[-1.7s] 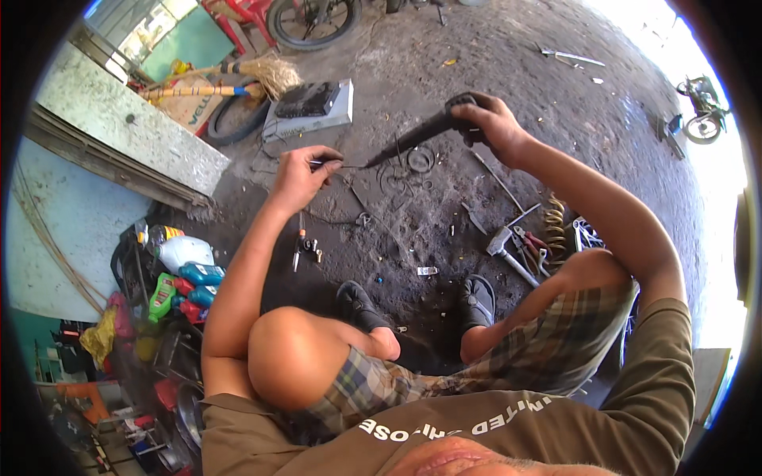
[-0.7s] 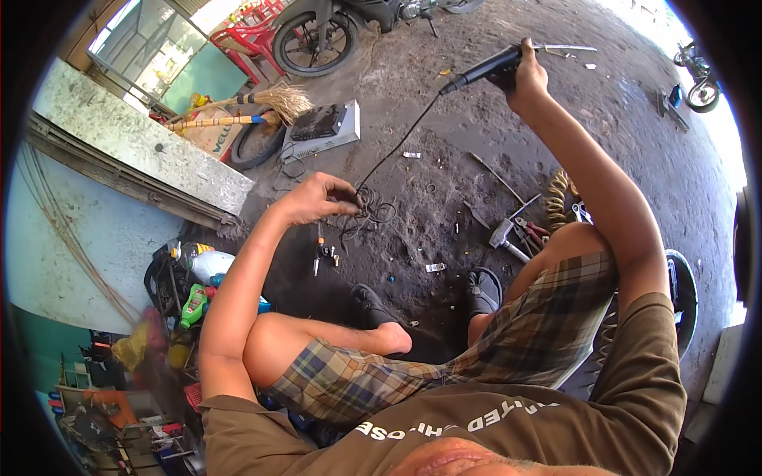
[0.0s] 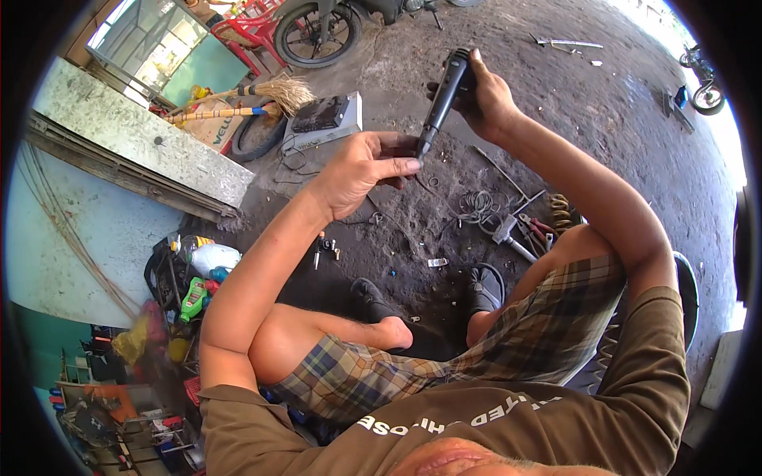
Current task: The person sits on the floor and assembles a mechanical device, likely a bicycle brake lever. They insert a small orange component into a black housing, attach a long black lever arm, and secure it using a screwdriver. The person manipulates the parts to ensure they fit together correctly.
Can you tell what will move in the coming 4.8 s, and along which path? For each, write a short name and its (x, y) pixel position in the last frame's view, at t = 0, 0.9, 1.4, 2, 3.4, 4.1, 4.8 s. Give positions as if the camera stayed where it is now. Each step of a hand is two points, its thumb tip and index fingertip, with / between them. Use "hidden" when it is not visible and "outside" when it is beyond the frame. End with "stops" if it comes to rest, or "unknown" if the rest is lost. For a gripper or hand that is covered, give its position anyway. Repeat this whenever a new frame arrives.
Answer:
black microphone body: (443, 101) (435, 115) (430, 117) (432, 108) (452, 180) (448, 190) (444, 180)
black microphone cable: (474, 209) (403, 224) (412, 234) (416, 226) (412, 237) stops
black slotted microphone head cap: (458, 61) (471, 81) (468, 80) (472, 83) (498, 184) (491, 192) hidden
left hand: (419, 157)/(425, 152) (403, 150)/(403, 154) (396, 151)/(401, 163) (392, 139)/(400, 148) (408, 184)/(408, 192) (398, 195)/(404, 187) (408, 185)/(400, 177)
right hand: (474, 50)/(452, 69) (460, 80)/(453, 88) (455, 79)/(451, 89) (459, 69)/(453, 83) (431, 188)/(425, 180) (420, 187)/(418, 187) (421, 176)/(420, 170)

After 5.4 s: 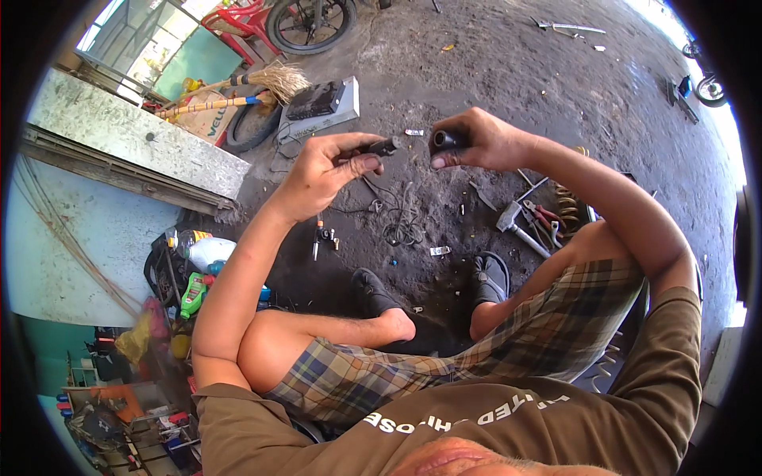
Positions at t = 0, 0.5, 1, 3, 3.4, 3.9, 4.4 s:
black microphone body: (449, 139) (435, 156) (439, 136) (498, 144) (498, 121) (432, 139) (408, 147)
black microphone cable: (398, 220) (408, 213) (429, 224) (388, 144) (364, 153) (442, 197) (432, 204)
black slotted microphone head cap: hidden (442, 193) (423, 178) (504, 176) (490, 153) (420, 188) (360, 154)
left hand: (373, 163)/(382, 143) (380, 167)/(382, 155) (381, 152)/(386, 139) (329, 130)/(325, 148) (307, 155)/(305, 163) (415, 163)/(419, 155) (362, 143)/(371, 135)
right hand: (433, 170)/(441, 152) (414, 141)/(415, 140) (433, 84)/(439, 110) (463, 103)/(467, 113) (480, 74)/(479, 81) (424, 82)/(414, 106) (424, 120)/(416, 155)

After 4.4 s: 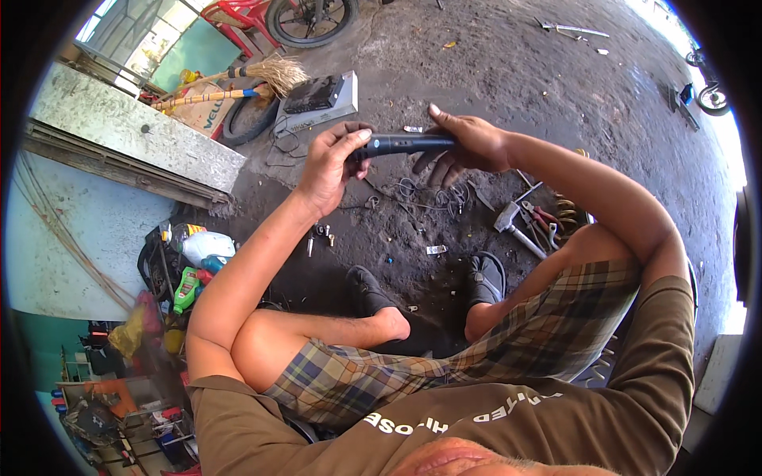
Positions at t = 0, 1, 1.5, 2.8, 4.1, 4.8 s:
black microphone body: (412, 143) (415, 156) (409, 166) (417, 161) (414, 168) (414, 159)
black slotted microphone head cap: (363, 148) (372, 142) hidden (381, 152) (379, 162) (369, 154)
left hand: (365, 136)/(375, 129) (376, 165)/(378, 119) (386, 173)/(382, 155) (394, 144)/(393, 150) (387, 145)/(385, 157) (372, 128)/(372, 160)
right hand: (430, 116)/(420, 150) (412, 190)/(414, 159) (413, 186)/(414, 171) (412, 182)/(420, 167) (404, 193)/(421, 178) (407, 184)/(419, 168)

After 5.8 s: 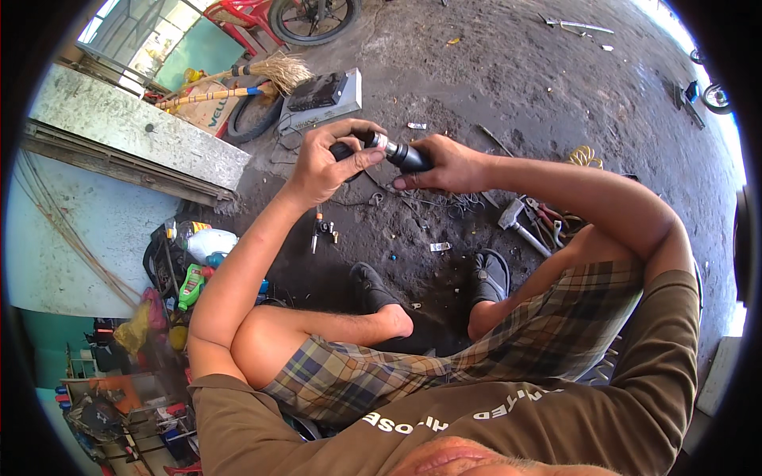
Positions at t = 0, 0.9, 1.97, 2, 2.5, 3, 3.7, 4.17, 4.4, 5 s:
black microphone body: (416, 161) (427, 175) (421, 173) (421, 173) (408, 155) (416, 158) (414, 173) (417, 174) (418, 176) (412, 191)
black slotted microphone head cap: (343, 155) (341, 162) (344, 163) (344, 163) (345, 158) (349, 167) (355, 167) (367, 178) (361, 174) (381, 193)
silver and red microphone capsule: (376, 142) (373, 138) (367, 140) (367, 140) (365, 132) (365, 131) (371, 135) (401, 142) (414, 140) (407, 155)
small black plastic sleeve: (393, 150) (388, 148) (383, 149) (383, 148) (383, 143) (386, 144) (393, 167) (411, 175) (415, 178) (413, 196)
left hand: (381, 157)/(381, 137) (363, 151)/(371, 131) (376, 153)/(378, 139) (378, 153)/(378, 139) (372, 138)/(373, 131) (362, 130)/(375, 134) (357, 107)/(380, 148) (382, 126)/(392, 131) (409, 188)/(404, 148) (415, 205)/(422, 181)
right hand: (396, 189)/(417, 177) (400, 162)/(394, 178) (401, 139)/(390, 175) (401, 142)/(391, 176) (388, 183)/(396, 166) (401, 189)/(404, 169) (403, 209)/(384, 182) (405, 209)/(385, 186) (404, 208)/(385, 186) (393, 206)/(389, 193)

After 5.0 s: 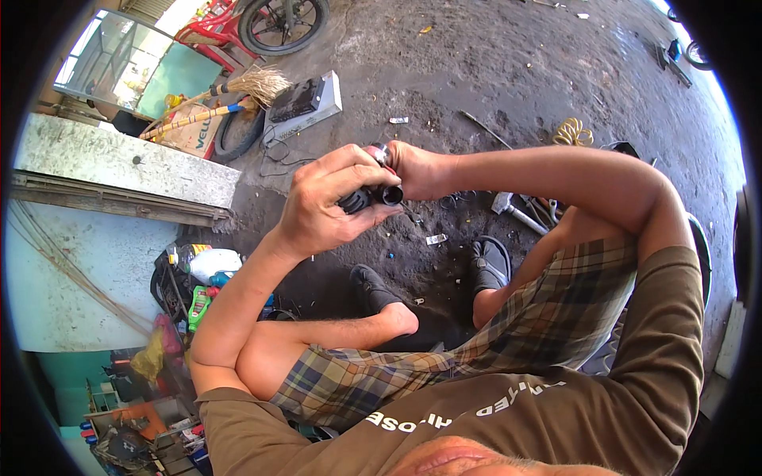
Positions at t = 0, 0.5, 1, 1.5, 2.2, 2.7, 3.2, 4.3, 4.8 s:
black microphone body: (392, 190) (385, 182) (395, 166) (389, 171) (399, 181) (396, 189) (384, 180) (360, 161) (352, 151)
black slotted microphone head cap: (354, 200) (339, 181) (306, 184) (316, 196) hidden hidden (330, 189) (287, 163) (339, 171)
silver and red microphone capsule: (381, 155) (368, 157) (371, 160) (368, 177) hidden hidden hidden hidden hidden
small black plastic sleeve: (391, 196) (365, 181) (324, 150) (347, 162) hidden hidden hidden (327, 159) hidden
left hand: (391, 207)/(393, 183) (378, 181)/(349, 167) (313, 149)/(328, 144) (338, 176)/(344, 145) (377, 205)/(387, 182) (370, 206)/(391, 189) (363, 195)/(360, 173) (321, 147)/(312, 145) (334, 126)/(353, 134)
right hand: (375, 208)/(368, 196) (372, 217)/(385, 197) (377, 197)/(386, 183) (372, 210)/(360, 181) (381, 207)/(366, 187) (388, 217)/(378, 208) (389, 220)/(382, 202) (383, 171)/(360, 173) (372, 140)/(373, 174)

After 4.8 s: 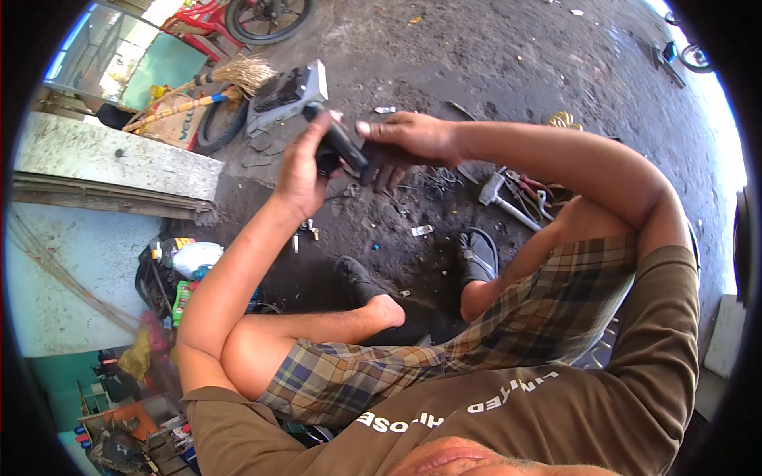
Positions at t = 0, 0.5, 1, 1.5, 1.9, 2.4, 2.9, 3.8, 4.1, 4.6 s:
black microphone body: (338, 140) (349, 116) (342, 136) (350, 133) (330, 126) (304, 118) (298, 131) (310, 125) (310, 126) (304, 134)
black slotted microphone head cap: (325, 161) (414, 154) (425, 183) (434, 210) (440, 230) (440, 230) (440, 230) (440, 230) (440, 230) hidden
silver and red microphone capsule: hidden hidden (354, 112) hidden hidden hidden hidden (297, 88) (305, 88) (302, 98)
small knife with dark handle: (468, 175) (468, 175) (468, 175) (462, 162) (462, 103) (320, 127) (326, 148) (326, 163) (336, 164) (334, 171)
left hand: (320, 114)/(339, 122) (338, 99)/(355, 107) (340, 113)/(352, 130) (330, 109)/(360, 130) (305, 107)/(337, 120) (277, 97)/(315, 102) (270, 111)/(311, 119) (288, 112)/(323, 124) (288, 113)/(327, 114) (283, 118)/(319, 132)
right hand: (359, 129)/(359, 164) (387, 127)/(393, 156) (444, 211)/(458, 202) (457, 172)/(464, 162) (460, 123)/(463, 111) (374, 122)/(389, 117) (379, 147)/(397, 142) (381, 161)/(378, 158) (381, 164)/(376, 166) (380, 175)/(371, 176)

